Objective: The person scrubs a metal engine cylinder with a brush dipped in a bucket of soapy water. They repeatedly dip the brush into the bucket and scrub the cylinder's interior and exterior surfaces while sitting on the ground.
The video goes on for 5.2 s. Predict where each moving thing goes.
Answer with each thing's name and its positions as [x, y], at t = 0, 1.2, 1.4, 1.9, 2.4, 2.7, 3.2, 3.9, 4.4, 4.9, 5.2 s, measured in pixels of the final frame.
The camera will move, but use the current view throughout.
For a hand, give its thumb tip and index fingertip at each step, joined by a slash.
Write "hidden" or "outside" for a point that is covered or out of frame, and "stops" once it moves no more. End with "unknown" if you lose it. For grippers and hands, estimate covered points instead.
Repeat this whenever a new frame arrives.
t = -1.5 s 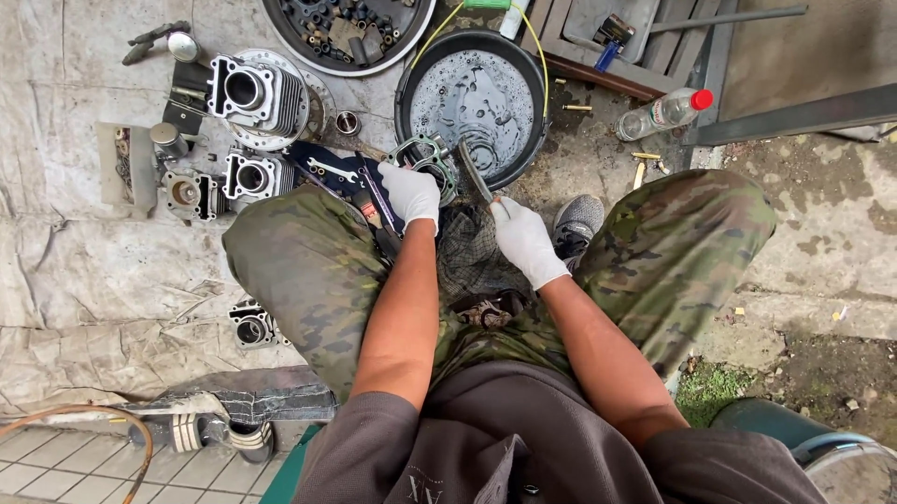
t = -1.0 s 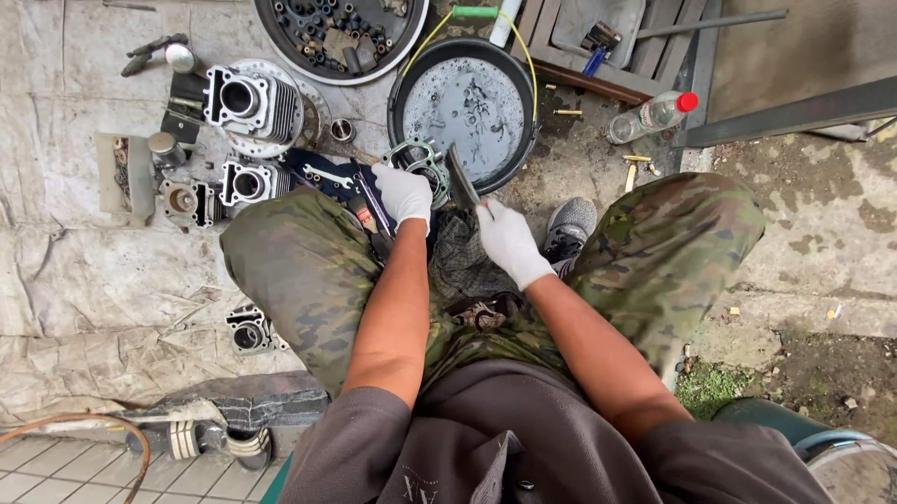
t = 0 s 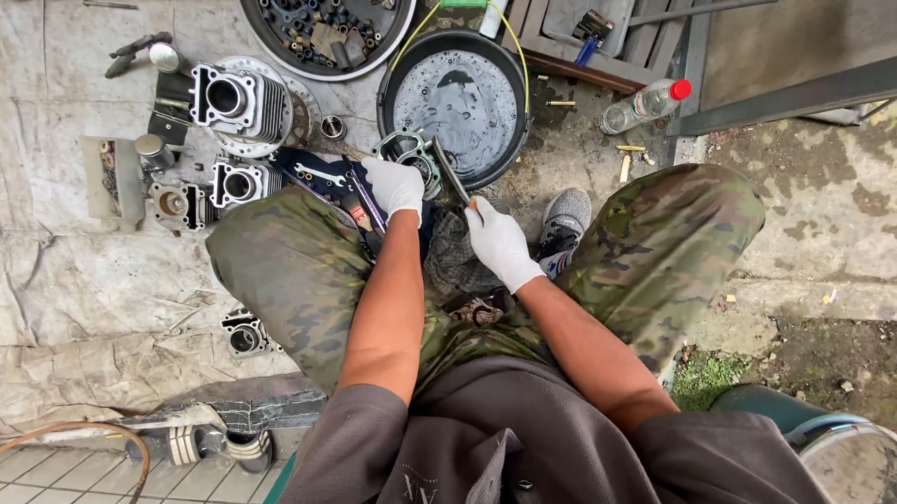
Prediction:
wire brush with orange handle: [451, 174] [434, 151] [431, 160] [439, 171] [430, 151] [440, 173] [433, 162] [438, 172] [441, 177] [427, 149] [440, 175]
right hand: [468, 210]/[472, 203] [446, 200]/[455, 173] [447, 214]/[454, 188] [454, 226]/[463, 203] [443, 203]/[453, 192] [452, 228]/[462, 216] [445, 211]/[455, 203] [458, 219]/[468, 216] [458, 236]/[462, 229] [443, 202]/[447, 193] [456, 227]/[468, 220]

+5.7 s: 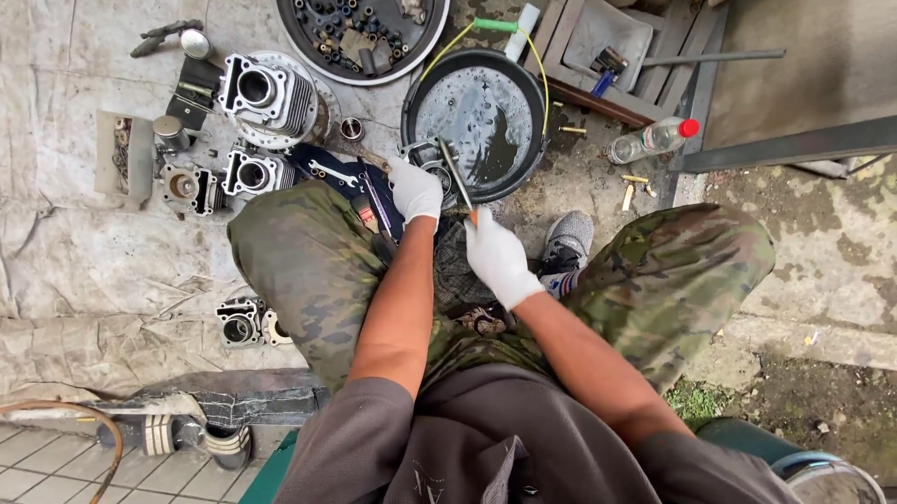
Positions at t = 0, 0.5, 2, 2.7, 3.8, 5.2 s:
wet metal engine cylinder with green gasket: [429, 171] [428, 171] [436, 168] [436, 167] [434, 170] [468, 148]
wire brush with orange handle: [457, 178] [451, 158] [482, 150] [469, 181] [456, 148] [549, 129]
left hand: [423, 176]/[395, 163] [430, 177]/[393, 161] [429, 173]/[392, 158] [433, 171]/[406, 162] [437, 167]/[398, 164] [444, 152]/[445, 121]
right hand: [465, 225]/[477, 223] [459, 214]/[464, 204] [494, 176]/[503, 186] [478, 230]/[491, 210] [463, 204]/[468, 197] [556, 179]/[558, 169]

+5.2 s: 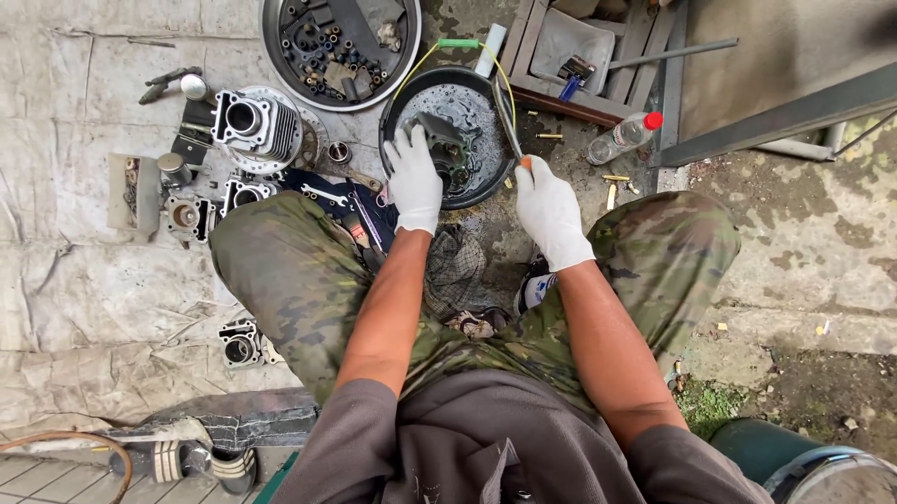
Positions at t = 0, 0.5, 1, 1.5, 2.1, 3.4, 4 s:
wet metal engine cylinder with green gasket: [440, 151] [437, 151] [430, 183] stops
wire brush with orange handle: [509, 125] [495, 134] [473, 159] [470, 156] [468, 144] [418, 162] [438, 196]
left hand: [418, 157]/[415, 127] [414, 161]/[418, 127] [413, 184]/[413, 144] [413, 194]/[402, 185] [408, 185]/[401, 173] [416, 180]/[400, 170] [408, 183]/[395, 171]
right hand: [519, 170]/[524, 162] [504, 176]/[510, 170] [486, 188]/[491, 187] [477, 183]/[485, 189] [478, 181]/[486, 174] [435, 198]/[445, 192] [453, 243]/[463, 235]

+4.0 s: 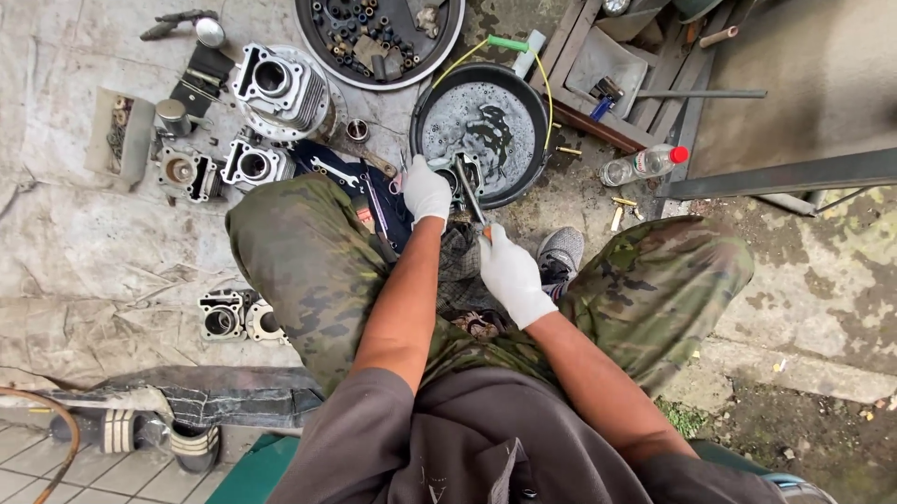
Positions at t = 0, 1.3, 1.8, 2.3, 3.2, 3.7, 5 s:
wire brush with orange handle: [469, 193] [480, 154] [483, 143] [481, 164] [502, 168] [488, 164] [503, 174]
left hand: [431, 174]/[418, 159] [436, 175]/[428, 158] [432, 174]/[425, 158] [430, 178]/[423, 157] [432, 175]/[424, 156] [433, 177]/[425, 157] [442, 168]/[453, 153]
right hand: [478, 243]/[488, 236] [483, 197]/[495, 200] [484, 187]/[495, 189] [483, 210]/[494, 209] [498, 221]/[508, 221] [489, 209]/[501, 208] [511, 196]/[516, 205]

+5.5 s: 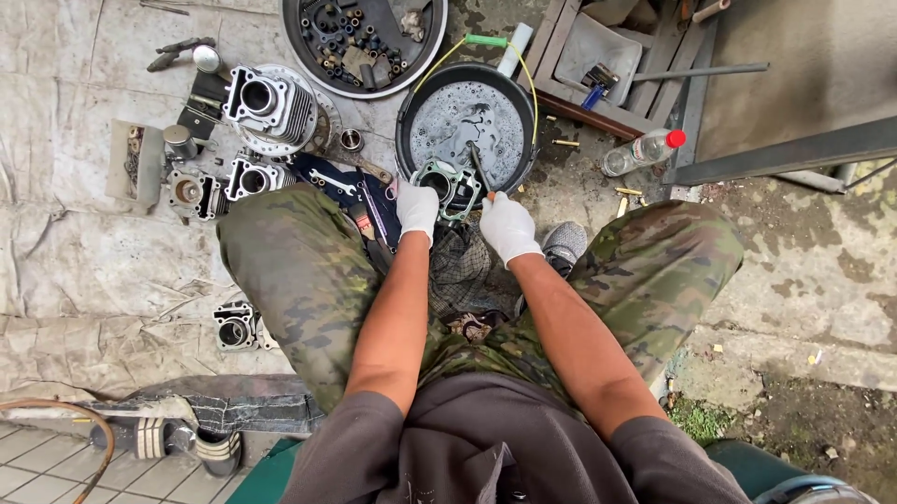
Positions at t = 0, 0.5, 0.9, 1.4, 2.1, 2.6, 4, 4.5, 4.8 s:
wire brush with orange handle: [481, 171] [479, 164] [474, 164] [463, 186] [459, 177] [475, 173] [462, 190] stops
left hand: [419, 188]/[406, 177] [413, 183]/[409, 178] [415, 179]/[416, 161] [423, 175]/[414, 162] [421, 170]/[413, 158] [421, 175]/[413, 165] [425, 171]/[413, 162] stops
right hand: [485, 198]/[493, 208] [490, 179]/[495, 188] [486, 201]/[490, 197] [475, 219]/[480, 219] [468, 212]/[478, 216] [493, 204]/[489, 217] [469, 234]/[486, 237] [471, 222]/[487, 225] [473, 230]/[489, 234]

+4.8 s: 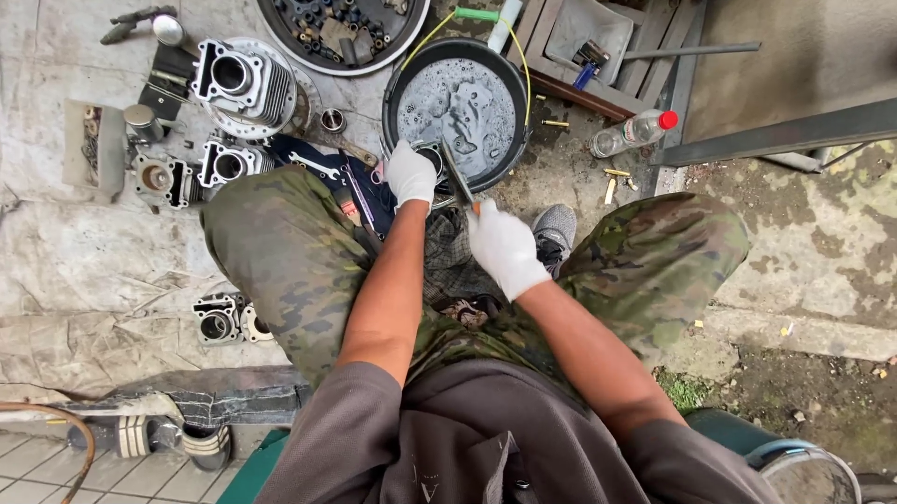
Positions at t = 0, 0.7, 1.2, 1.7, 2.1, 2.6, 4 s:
wire brush with orange handle: [458, 174] [455, 169] [464, 196] [454, 165] [469, 178] [475, 186] [469, 165]
right hand: [466, 216]/[483, 219] [463, 207]/[481, 210] [475, 238]/[492, 238] [462, 201]/[480, 207] [492, 206]/[482, 222] [491, 216]/[494, 245] [485, 194]/[497, 207]

